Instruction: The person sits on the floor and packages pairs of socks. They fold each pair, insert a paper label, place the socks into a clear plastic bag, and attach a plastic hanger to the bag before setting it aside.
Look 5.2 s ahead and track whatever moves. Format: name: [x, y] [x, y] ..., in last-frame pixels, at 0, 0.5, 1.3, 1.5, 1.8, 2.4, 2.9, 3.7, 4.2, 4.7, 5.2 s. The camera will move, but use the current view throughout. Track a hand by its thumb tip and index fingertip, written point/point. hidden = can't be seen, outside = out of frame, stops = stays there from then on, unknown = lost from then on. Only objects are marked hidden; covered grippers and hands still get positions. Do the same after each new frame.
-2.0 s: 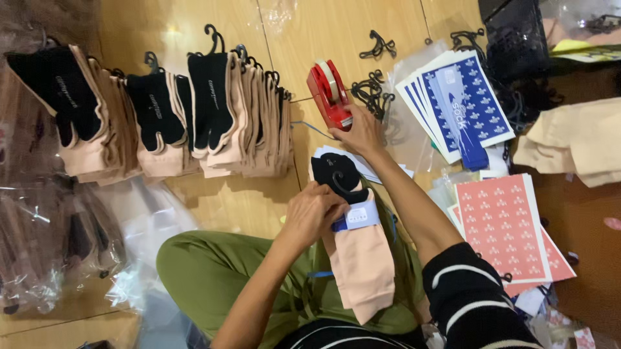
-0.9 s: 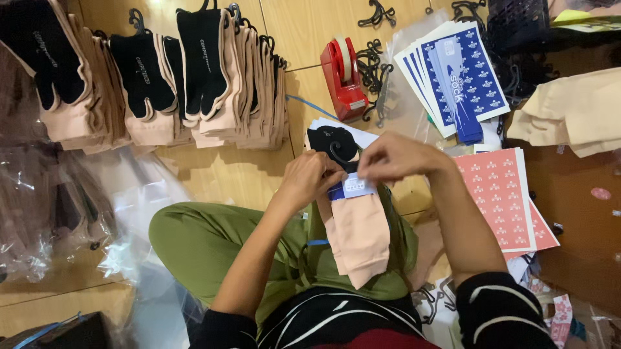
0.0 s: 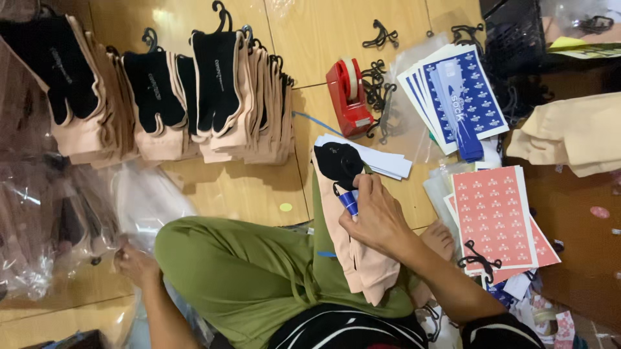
black and beige socks with blue label and hanger: [371, 242] [370, 243] [368, 188] [377, 176] [382, 183] [378, 208] [367, 212] [405, 235] [385, 223] [381, 225] [380, 229]
clear plastic bag: [147, 218] [155, 237] [302, 247] [280, 253] [278, 256] [312, 210] [298, 190] [264, 173] [262, 164] stops
left hand: [147, 249]/[127, 241] [153, 213]/[150, 217] [316, 247]/[292, 194] [287, 247]/[276, 240] [254, 258]/[252, 257] [303, 205]/[282, 179] [334, 208]/[314, 193] [270, 185]/[279, 199] [292, 196]/[305, 201] [307, 198]/[327, 177] [311, 210]/[324, 191]
right hand: [347, 213]/[356, 185] [342, 221]/[358, 187] [354, 177]/[353, 167] [369, 161]/[376, 128] [383, 168]/[381, 154] [398, 192]/[367, 187] [356, 207]/[362, 209] [406, 216]/[377, 178] [379, 208]/[378, 153] [374, 206]/[362, 167] [370, 214]/[358, 163]

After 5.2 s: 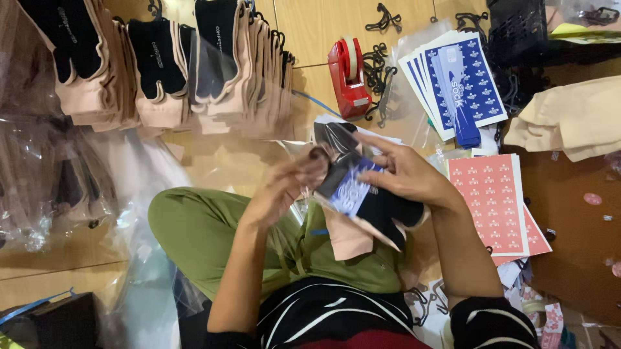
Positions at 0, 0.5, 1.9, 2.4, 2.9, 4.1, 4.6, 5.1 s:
black and beige socks with blue label and hanger: [367, 196] [349, 186] [353, 183] [350, 187] [327, 145] [333, 153] [349, 167] [335, 119]
clear plastic bag: [257, 126] [273, 128] [317, 132] [311, 123] [303, 131] [333, 153] [349, 167] [335, 122]
left hand: [302, 177]/[315, 160] [328, 159]/[317, 153] [347, 156]/[324, 121] [331, 161]/[320, 149] [351, 180]/[344, 173] [267, 123]/[270, 123] [353, 187]/[329, 132] [323, 174]/[326, 169]
right hand: [357, 180]/[348, 131] [342, 172]/[350, 165] [355, 181]/[355, 182] [359, 200]/[360, 179] [366, 179]/[388, 126] [379, 139]/[373, 126] [410, 115]/[386, 128] [369, 160]/[370, 158]

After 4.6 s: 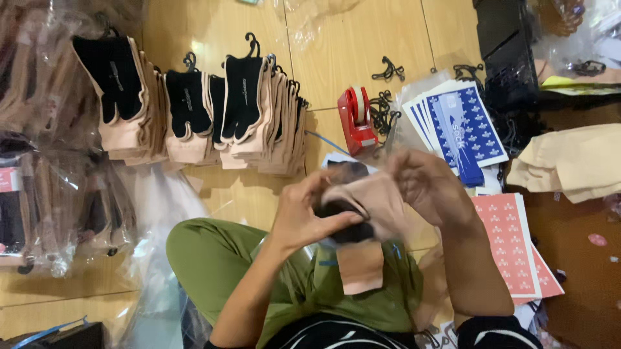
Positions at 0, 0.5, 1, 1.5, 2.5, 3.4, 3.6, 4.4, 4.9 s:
black and beige socks with blue label and hanger: [361, 206] [344, 167] [339, 175] [348, 179] [353, 149] [312, 57] stops
black and beige sock pair: [361, 262] [361, 262] [361, 262] [361, 262] [350, 223] [348, 229] [352, 228] [356, 230] [352, 232]
clear plastic bag: [361, 206] [344, 170] [338, 177] [348, 182] [353, 149] [311, 58] stops
blue plastic ribbon: [325, 141] [325, 141] [325, 141] [325, 141] [325, 141] [408, 153] [369, 231] [327, 291] [287, 306]
left hand: [364, 224]/[342, 174] [335, 210]/[338, 206] [331, 200]/[331, 209] [339, 203]/[332, 212] [342, 205]/[323, 165] [354, 281]/[343, 234] [363, 281]/[348, 226] [299, 307]/[305, 286] [210, 288]/[203, 271]
right hand: [415, 160]/[393, 171] [378, 198]/[379, 196] [355, 148]/[366, 134] [376, 159]/[381, 170] [373, 144]/[359, 128] [399, 134]/[404, 133] [386, 268]/[382, 245] [358, 301]/[329, 271] [349, 163]/[357, 186]

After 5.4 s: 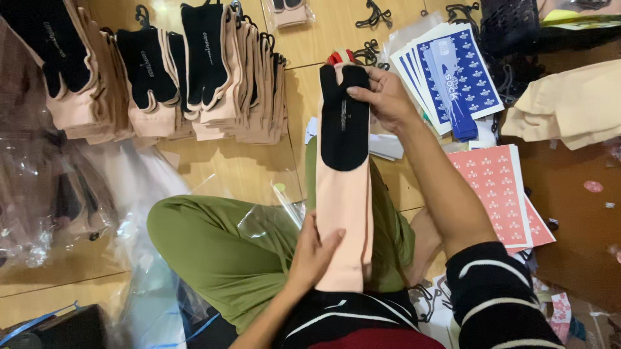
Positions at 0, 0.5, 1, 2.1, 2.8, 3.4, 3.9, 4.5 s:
black and beige sock pair: [344, 174] [344, 213] [343, 199] [341, 201] [335, 202] [338, 202] [342, 206] [330, 196]
black plastic hanger: hidden hidden hidden hidden hidden [364, 81] [325, 122] [349, 158]
tangle of black plastic hangers: hidden [373, 53] [373, 53] [408, 39] [436, 23] stops
left hand: [342, 231]/[329, 212] [300, 143]/[328, 158] [327, 175]/[333, 175] [336, 180]/[338, 177] [327, 180]/[323, 177] [332, 181]/[331, 177] [340, 167]/[337, 183] [327, 205]/[302, 168]
right hand: [348, 93]/[349, 69] [323, 212]/[328, 200] [349, 199]/[358, 189] [411, 38]/[413, 34] [376, 83]/[377, 75] [375, 79]/[375, 78] [328, 130]/[325, 122] [338, 180]/[340, 144]

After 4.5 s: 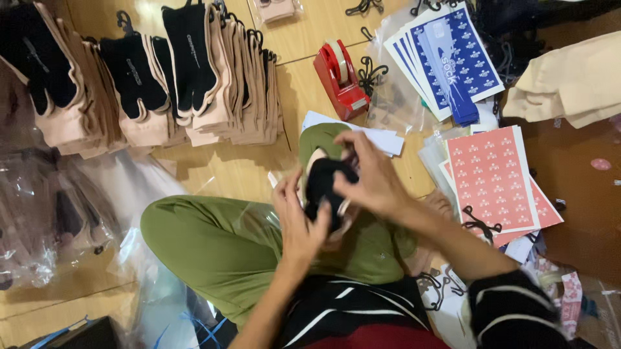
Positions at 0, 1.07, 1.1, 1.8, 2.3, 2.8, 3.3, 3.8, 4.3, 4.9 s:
black and beige sock pair: [330, 196] [347, 220] [347, 220] [349, 214] [351, 215] [352, 214] [355, 210] [354, 213] [356, 207] [358, 188]
clear plastic bag: [260, 204] [260, 204] [260, 204] [260, 204] [260, 204] [260, 204] [260, 204] [260, 204] [267, 197] [299, 161]
blue paper sock label: hidden [369, 138] [368, 139] [340, 164] [343, 190] [347, 181] [348, 181] [346, 181] [341, 179] [345, 166]
black plastic hanger: [347, 155] [329, 159] [329, 159] [329, 159] [337, 155] [333, 150] [334, 150] [333, 148] [341, 146] [337, 123]
left hand: [328, 205]/[300, 169] [339, 221]/[319, 240] [333, 214]/[317, 230] [315, 178]/[322, 164] [325, 189]/[329, 182] [336, 174]/[333, 173] [338, 171]/[337, 173] [335, 173]/[335, 172] [256, 220]/[237, 198] [296, 183]/[274, 160]
right hand: [337, 179]/[337, 141] [366, 146]/[369, 131] [366, 146]/[369, 132] [364, 159]/[362, 147] [366, 186]/[360, 175] [351, 154]/[348, 150] [358, 118]/[365, 124] [346, 182]/[374, 174] [338, 200]/[348, 169] [358, 164]/[347, 149]

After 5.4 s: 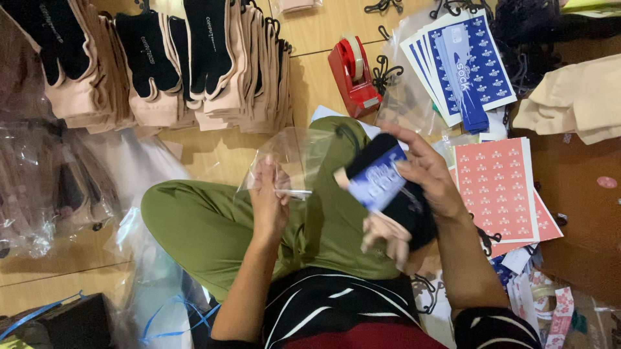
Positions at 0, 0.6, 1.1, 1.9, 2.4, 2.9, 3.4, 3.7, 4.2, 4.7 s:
black and beige sock pair: [390, 194] [353, 181] [360, 194] [325, 152] [373, 194] [369, 201] [311, 152] [301, 152] [314, 158] [311, 157]
clear plastic bag: [289, 163] [301, 139] [323, 146] [315, 148] [372, 189] [369, 201] [319, 153] [306, 152] [317, 158] [316, 157]
blue paper sock label: [378, 178] [341, 171] [344, 166] [295, 144] [364, 172] [367, 204] [270, 148] [261, 152] [277, 157] [273, 157]
black plastic hanger: [347, 137] [310, 142] [298, 138] [279, 132] [354, 132] [292, 138] [228, 144] [219, 156] [233, 155] [229, 155]
left hand: [264, 158]/[273, 171] [328, 166]/[311, 148] [335, 162]/[322, 158] [349, 182]/[341, 181] [397, 272]/[392, 264] [354, 193]/[347, 170] [223, 140]/[228, 144] [214, 151]/[221, 156] [262, 158]/[259, 159] [261, 157]/[259, 163]
right hand: [401, 164]/[391, 122] [356, 179]/[367, 189] [365, 203]/[368, 177] [365, 184]/[367, 134] [353, 143]/[354, 139] [347, 154]/[354, 168] [424, 121]/[404, 128] [399, 151]/[394, 140] [382, 167]/[385, 154] [370, 153]/[374, 139]

